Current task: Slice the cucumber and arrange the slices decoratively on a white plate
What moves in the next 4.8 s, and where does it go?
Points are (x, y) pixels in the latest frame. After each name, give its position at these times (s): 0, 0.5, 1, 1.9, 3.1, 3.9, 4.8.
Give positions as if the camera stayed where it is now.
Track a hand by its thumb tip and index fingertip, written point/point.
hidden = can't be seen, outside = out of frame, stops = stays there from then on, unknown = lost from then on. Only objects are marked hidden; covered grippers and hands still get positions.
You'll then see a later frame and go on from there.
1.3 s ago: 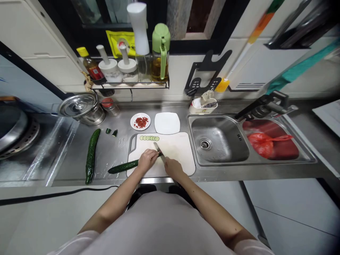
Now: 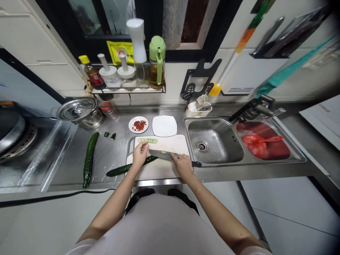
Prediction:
kitchen knife with black handle: (169, 157) (172, 159) (172, 160) (181, 154) stops
cucumber with cut end: (130, 167) (130, 167) (130, 167) (130, 167) (133, 164) (124, 158) (113, 152)
round cucumber slice: (164, 152) (162, 155) (157, 144) (157, 141) stops
left hand: (147, 145)/(148, 143) (163, 155)/(162, 154) (156, 144)/(156, 144) (153, 139)/(154, 139) (141, 167)/(143, 158) (132, 156)/(132, 149) (120, 145)/(117, 141)
right hand: (177, 160)/(171, 154) (175, 161)/(170, 155) (179, 163)/(174, 157) (183, 157)/(181, 157) (183, 153)/(186, 150) (182, 153)/(185, 150) (183, 152)/(187, 147)

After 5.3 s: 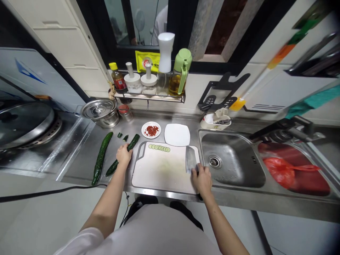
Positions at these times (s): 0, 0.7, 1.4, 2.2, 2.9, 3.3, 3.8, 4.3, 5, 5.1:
kitchen knife with black handle: (192, 166) (192, 166) (193, 165) (192, 165) (194, 168) (180, 170) (176, 174) stops
round cucumber slice: (168, 149) (168, 149) (169, 149) (164, 163) stops
left hand: (132, 149)/(128, 144) (156, 154)/(156, 149) (168, 150)/(169, 149) (162, 162)/(163, 161) (159, 162)/(160, 160) stops
right hand: (195, 169)/(199, 164) (194, 170)/(198, 165) (193, 171)/(197, 165) (194, 170)/(198, 165) (194, 169)/(194, 168) (186, 176)/(185, 176) (182, 179)/(181, 179) stops

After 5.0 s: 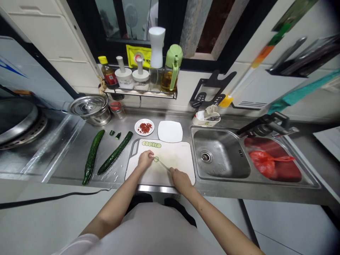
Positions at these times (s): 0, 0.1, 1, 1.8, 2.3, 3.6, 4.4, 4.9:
kitchen knife with black handle: (167, 168) (167, 168) (168, 168) (168, 169) (167, 168) (184, 164) stops
round cucumber slice: (156, 159) (156, 159) (156, 159) (156, 159) (156, 159) (144, 149) stops
left hand: (153, 158)/(153, 156) (153, 157)/(153, 156) (153, 158)/(153, 155) (153, 157)/(153, 155) (153, 158)/(153, 155) (142, 150)/(143, 149) (157, 145)/(158, 142) (159, 150)/(159, 149)
right hand: (176, 175)/(172, 174) (176, 174)/(172, 174) (177, 175)/(173, 173) (180, 178)/(174, 175) (175, 175)/(171, 173) (182, 164)/(181, 164) stops

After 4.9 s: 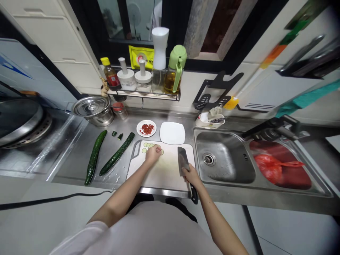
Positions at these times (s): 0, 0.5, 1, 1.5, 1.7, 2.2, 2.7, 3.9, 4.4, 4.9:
kitchen knife with black handle: (185, 166) (176, 167) (168, 169) (168, 169) (167, 168) (168, 169) (166, 167) (180, 168) (186, 160) (185, 157)
round cucumber slice: (161, 152) (157, 159) (157, 158) (157, 158) (156, 158) (157, 159) (156, 158) (157, 158) (154, 157) (144, 150)
left hand: (160, 152)/(160, 151) (153, 156)/(155, 156) (153, 157)/(154, 155) (153, 157)/(154, 155) (154, 157)/(154, 156) (153, 157)/(154, 156) (153, 157)/(154, 155) (156, 158)/(155, 156) (152, 157)/(152, 156) (141, 151)/(141, 150)
right hand: (183, 168)/(182, 166) (180, 171)/(180, 170) (174, 176)/(173, 174) (175, 176)/(173, 174) (175, 176)/(172, 174) (174, 176)/(171, 173) (174, 173)/(170, 171) (182, 173)/(181, 171) (188, 167)/(188, 166) (188, 166)/(188, 164)

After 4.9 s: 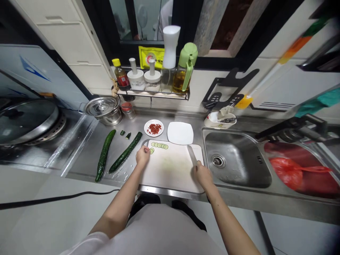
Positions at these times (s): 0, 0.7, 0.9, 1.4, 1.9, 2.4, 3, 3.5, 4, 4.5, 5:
kitchen knife with black handle: (194, 159) (194, 160) (193, 160) (193, 159) (193, 161) (187, 165) (178, 169) (177, 169) stops
round cucumber slice: (166, 147) (166, 147) (166, 147) (166, 147) (167, 157) stops
left hand: (149, 151)/(149, 150) (150, 152)/(150, 149) (158, 149)/(159, 146) (166, 147)/(167, 147) (164, 157)/(165, 156) (162, 156)/(163, 154) stops
right hand: (197, 167)/(196, 166) (197, 167)/(196, 166) (197, 167)/(196, 166) (197, 168)/(196, 166) (197, 169)/(196, 166) (192, 173)/(191, 171) (186, 178)/(184, 176) (185, 179)/(182, 176) (186, 178)/(182, 175) (184, 176)/(180, 172) (184, 175)/(179, 172)

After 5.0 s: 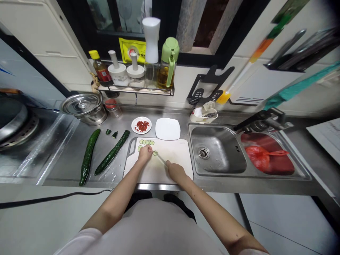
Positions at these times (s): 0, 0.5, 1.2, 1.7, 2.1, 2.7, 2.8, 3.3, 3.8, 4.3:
kitchen knife with black handle: (164, 162) (164, 162) (166, 164) (176, 162) (184, 154) stops
round cucumber slice: (155, 153) (155, 153) (155, 153) (155, 153) (155, 152) (156, 153) (154, 152) (141, 148) (139, 148) hidden
left hand: (151, 152)/(151, 151) (151, 151)/(152, 150) (151, 151)/(151, 150) (151, 151)/(152, 150) (153, 151)/(152, 150) (155, 153)/(155, 152) (154, 153)/(154, 152) (140, 151)/(140, 149) (140, 149)/(141, 148) (152, 143)/(153, 141)
right hand: (172, 168)/(168, 165) (172, 168)/(168, 165) (176, 173)/(172, 170) (180, 167)/(179, 165) (185, 161)/(186, 157) stops

